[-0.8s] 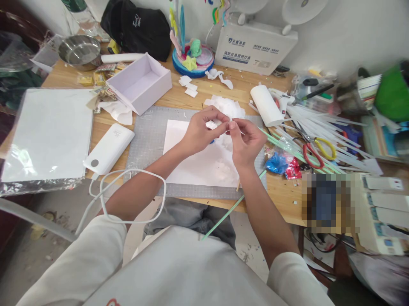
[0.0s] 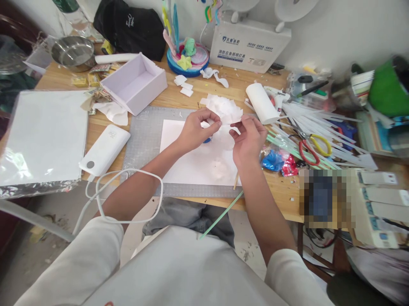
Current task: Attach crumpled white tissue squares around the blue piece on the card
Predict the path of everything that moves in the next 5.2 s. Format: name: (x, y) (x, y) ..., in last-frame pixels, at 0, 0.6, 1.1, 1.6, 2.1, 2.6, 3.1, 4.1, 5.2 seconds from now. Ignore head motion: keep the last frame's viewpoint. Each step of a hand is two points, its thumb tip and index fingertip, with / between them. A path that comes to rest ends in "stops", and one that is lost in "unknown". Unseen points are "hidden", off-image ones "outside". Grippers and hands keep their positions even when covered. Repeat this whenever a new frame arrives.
small white tissue strip: (229, 125) (242, 129) (229, 121) (224, 119) (225, 118) (222, 117) (227, 120) (224, 119) (223, 122)
left hand: (221, 123)/(219, 126) (204, 111)/(204, 113) (229, 121)/(225, 111) (222, 116)/(219, 120) (223, 119)/(220, 120) (224, 120)/(224, 114) (227, 119)/(225, 119) (222, 112)/(222, 117) (225, 112)/(215, 123)
right hand: (242, 115)/(241, 120) (252, 112)/(250, 118) (234, 115)/(229, 119) (228, 118)/(228, 119) (226, 119)/(229, 117) (227, 123)/(225, 123) (233, 123)/(230, 123) (230, 119)/(238, 109) (230, 119)/(228, 117)

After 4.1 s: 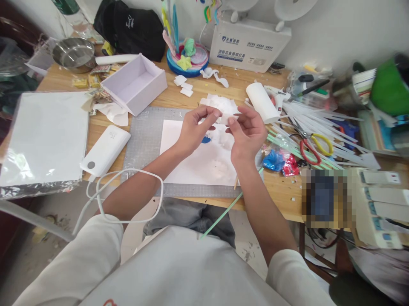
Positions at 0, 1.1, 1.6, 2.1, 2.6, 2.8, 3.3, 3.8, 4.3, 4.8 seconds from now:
left hand: (222, 112)/(221, 118) (225, 112)/(214, 123) (221, 116)/(219, 119) (229, 120)/(227, 122) (227, 119)/(225, 121) (224, 118)/(223, 121) (223, 120)/(222, 124) (224, 119)/(222, 124) (223, 120)/(222, 123) (221, 120)/(221, 122)
right hand: (230, 119)/(237, 109) (229, 119)/(227, 117) (232, 123)/(228, 123) (229, 123)/(227, 123) (228, 121)/(224, 122) stops

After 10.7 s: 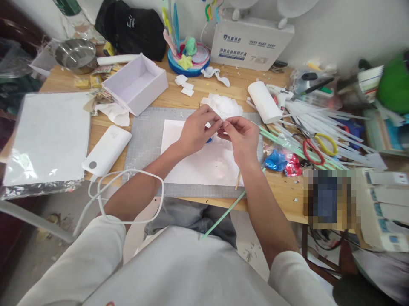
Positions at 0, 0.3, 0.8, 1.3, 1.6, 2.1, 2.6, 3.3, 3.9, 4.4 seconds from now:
left hand: (219, 122)/(220, 126) (219, 120)/(219, 125) (219, 121)/(218, 126) (218, 117)/(218, 121) (219, 119)/(219, 124) (222, 118)/(221, 123) (217, 118)/(218, 120) (218, 120)/(217, 121) (219, 114)/(215, 119) (225, 117)/(218, 127)

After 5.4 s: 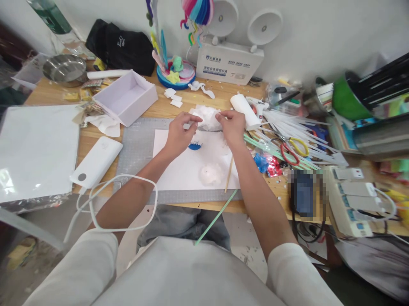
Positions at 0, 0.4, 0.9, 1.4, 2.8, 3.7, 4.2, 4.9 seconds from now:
small white tissue strip: (216, 116) (212, 120) (206, 125) (206, 128) (212, 130) stops
left hand: (197, 124)/(202, 121) (199, 127)/(198, 113) (201, 130)/(206, 124) (202, 132)/(209, 126) (207, 129)/(208, 129) (209, 133)/(214, 130) stops
right hand: (216, 115)/(217, 115) (226, 114)/(223, 113) (207, 128)/(205, 129) (208, 129)/(208, 133) (217, 128)/(217, 132) (212, 129)/(211, 130) stops

